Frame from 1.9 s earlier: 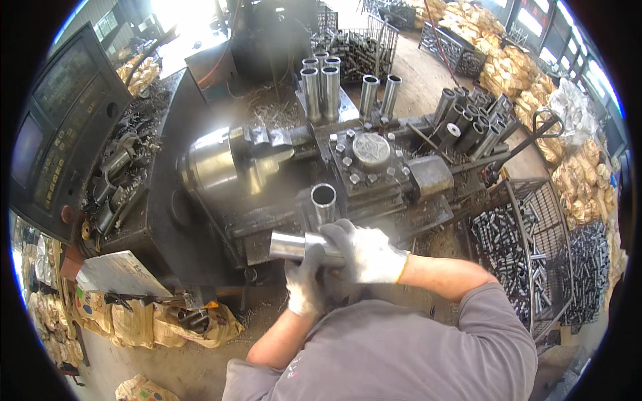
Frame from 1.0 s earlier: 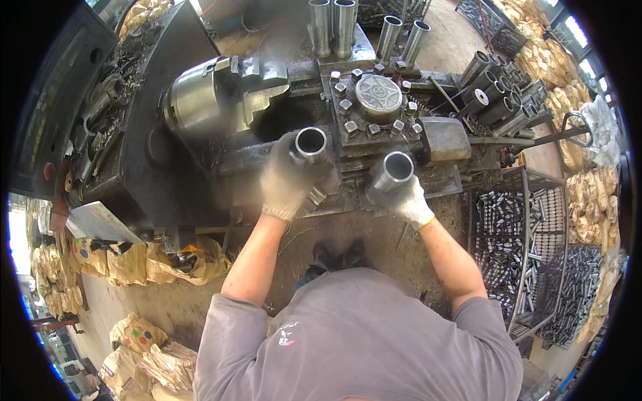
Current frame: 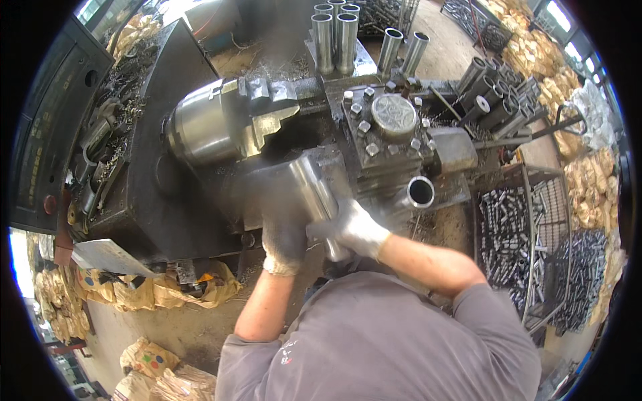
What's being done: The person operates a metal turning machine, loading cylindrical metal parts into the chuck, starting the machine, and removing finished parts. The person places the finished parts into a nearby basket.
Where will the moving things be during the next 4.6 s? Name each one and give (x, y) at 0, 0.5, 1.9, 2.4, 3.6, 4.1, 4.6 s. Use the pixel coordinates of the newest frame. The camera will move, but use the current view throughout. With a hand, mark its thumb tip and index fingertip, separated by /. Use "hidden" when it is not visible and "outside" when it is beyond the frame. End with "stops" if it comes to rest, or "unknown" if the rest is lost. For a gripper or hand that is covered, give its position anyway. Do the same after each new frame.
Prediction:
machined steel tube: (411, 195) (411, 195) (411, 195) (411, 195) outside outside outside
machined steel tube: (317, 204) (318, 78) (305, 97) (305, 97) hidden hidden hidden
split steel clamping sleeve: (321, 200) (325, 78) hidden hidden hidden hidden hidden
left hand: (266, 195)/(298, 175) (270, 194)/(271, 189) (91, 209)/(69, 200) (167, 241)/(148, 228) (407, 390)/(405, 385) (491, 376)/(496, 367) outside
right hand: (308, 234)/(320, 213) (342, 76)/(329, 65) (466, 121)/(463, 110) (457, 193)/(456, 181) outside outside outside

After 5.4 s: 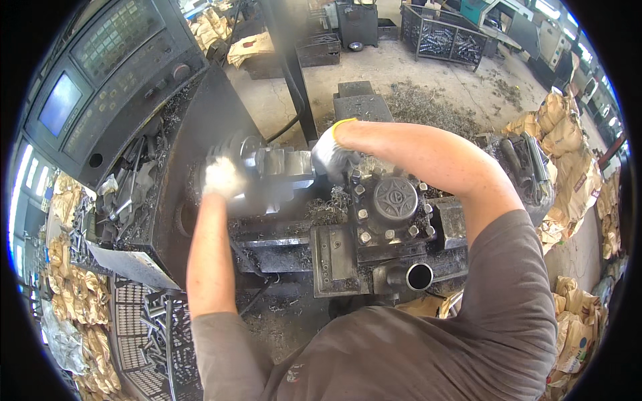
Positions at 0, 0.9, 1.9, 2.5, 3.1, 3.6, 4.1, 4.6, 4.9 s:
machined steel tube: (317, 163) (327, 166) (456, 192) (348, 270) (451, 286) (454, 300) (452, 308) (447, 301) (447, 304)
slotted steel sleeve half: hidden (329, 166) hidden (353, 268) (304, 295) (360, 320) (380, 325) (393, 329) (394, 332)
small steel sleeve segment: hidden hidden hidden (324, 287) (340, 279) stops
left hand: (250, 171)/(241, 131) (249, 166)/(239, 136) (288, 200)/(259, 152) (316, 265)/(324, 261) (281, 270)/(314, 264) (364, 310)/(373, 296) (422, 319)/(422, 309) (409, 313)/(406, 311) (412, 312)/(417, 310)
right hand: (346, 184)/(342, 175) (342, 179)/(342, 167) (417, 191)/(467, 141) (344, 309)/(356, 293) (439, 277)/(455, 261) (474, 270)/(481, 262) (483, 288)/(480, 286) (473, 285)/(471, 282) (472, 285)/(472, 281)

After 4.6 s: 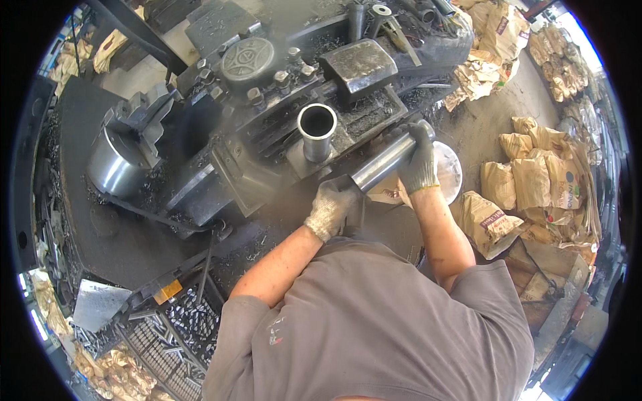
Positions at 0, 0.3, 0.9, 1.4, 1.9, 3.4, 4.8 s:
machined steel tube: (317, 132) (317, 132) (317, 132) (271, 213) (207, 215) (191, 99) (153, 112)
machined steel tube: (389, 160) (391, 164) (446, 162) hidden hidden hidden hidden
slotted steel sleeve half: (351, 219) (353, 221) (327, 226) (263, 241) (227, 192) hidden hidden
left hand: (357, 193)/(355, 194) (359, 191)/(365, 186) (337, 194)/(339, 198) (224, 211)/(261, 198) (178, 210)/(196, 189) (183, 312)/(190, 302) (66, 207)/(44, 203)
right hand: (411, 133)/(408, 130) (409, 133)/(407, 128) (443, 148)/(457, 141) (288, 216)/(258, 198) (237, 212)/(245, 191) (215, 102)/(213, 91) (291, 182)/(282, 166)

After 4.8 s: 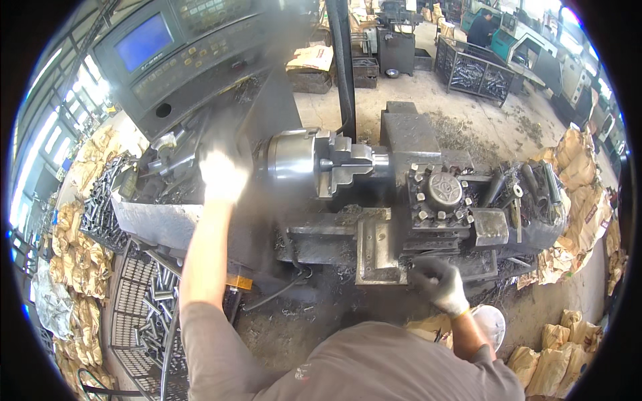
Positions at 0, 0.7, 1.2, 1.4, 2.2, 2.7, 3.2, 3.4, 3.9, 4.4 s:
left hand: (243, 143)/(228, 117) (317, 305)/(315, 303) outside outside outside outside outside outside unknown
right hand: (420, 274)/(420, 261) (377, 314)/(371, 303) outside outside unknown

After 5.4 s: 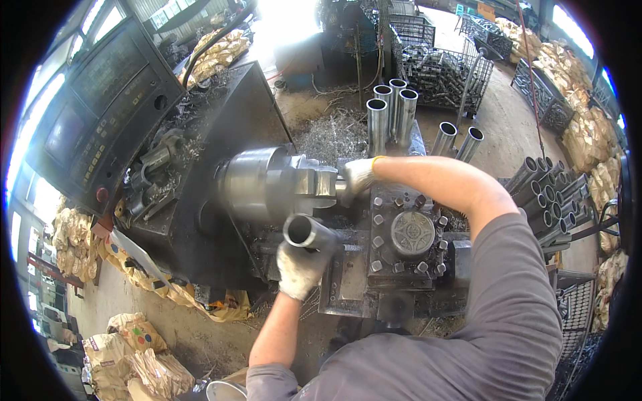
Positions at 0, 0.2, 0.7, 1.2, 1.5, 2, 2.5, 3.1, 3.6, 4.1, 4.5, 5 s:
machined steel tube: (341, 184) (358, 177) (299, 312) (339, 313) (418, 301) (413, 307) stops
machined steel tube: (306, 235) (338, 266) (344, 274) (344, 274) (344, 274) (298, 269) (300, 287) (356, 180) (350, 184) (348, 180) stops
split steel clamping sleeve: hidden (370, 173) (333, 304) (314, 316) (336, 297) (340, 297) (310, 278) (362, 179) (346, 184) hidden hidden hidden
left hand: (333, 236)/(320, 231) (358, 267)/(346, 255) (337, 322)/(331, 289) (299, 295)/(323, 295) (342, 295)/(324, 264) (270, 247)/(292, 239) (262, 273)/(301, 251) (275, 186)/(270, 154) (249, 288)/(258, 285) (206, 302)/(214, 307) (162, 277)/(145, 269) (143, 197)/(128, 181)
right hand: (350, 207)/(359, 193) (386, 191)/(388, 172) (346, 324)/(348, 280) (343, 338)/(347, 319) (393, 306)/(402, 288) (340, 312)/(345, 298) (300, 303)/(323, 280) (384, 185)/(380, 172) (364, 205)/(365, 189) (352, 197)/(353, 176) (456, 229)/(460, 205) (460, 319)/(468, 305)

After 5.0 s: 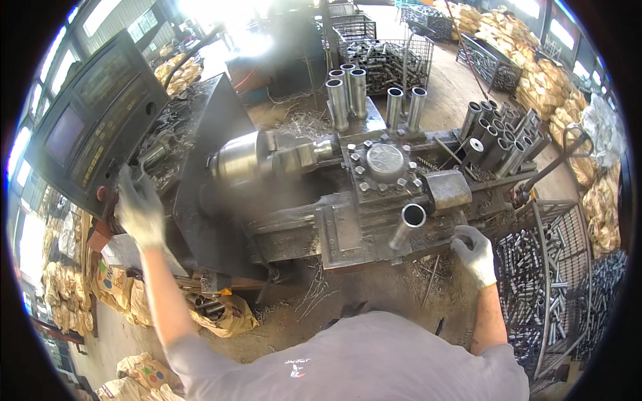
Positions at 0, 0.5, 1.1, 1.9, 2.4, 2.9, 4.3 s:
machined steel tube: (407, 226) (406, 229) outside hidden hidden hidden hidden
left hand: (147, 183)/(131, 171) (345, 347)/(338, 344) outside outside outside outside unknown
right hand: (454, 241)/(456, 228) (400, 248)/(403, 225) outside outside unknown

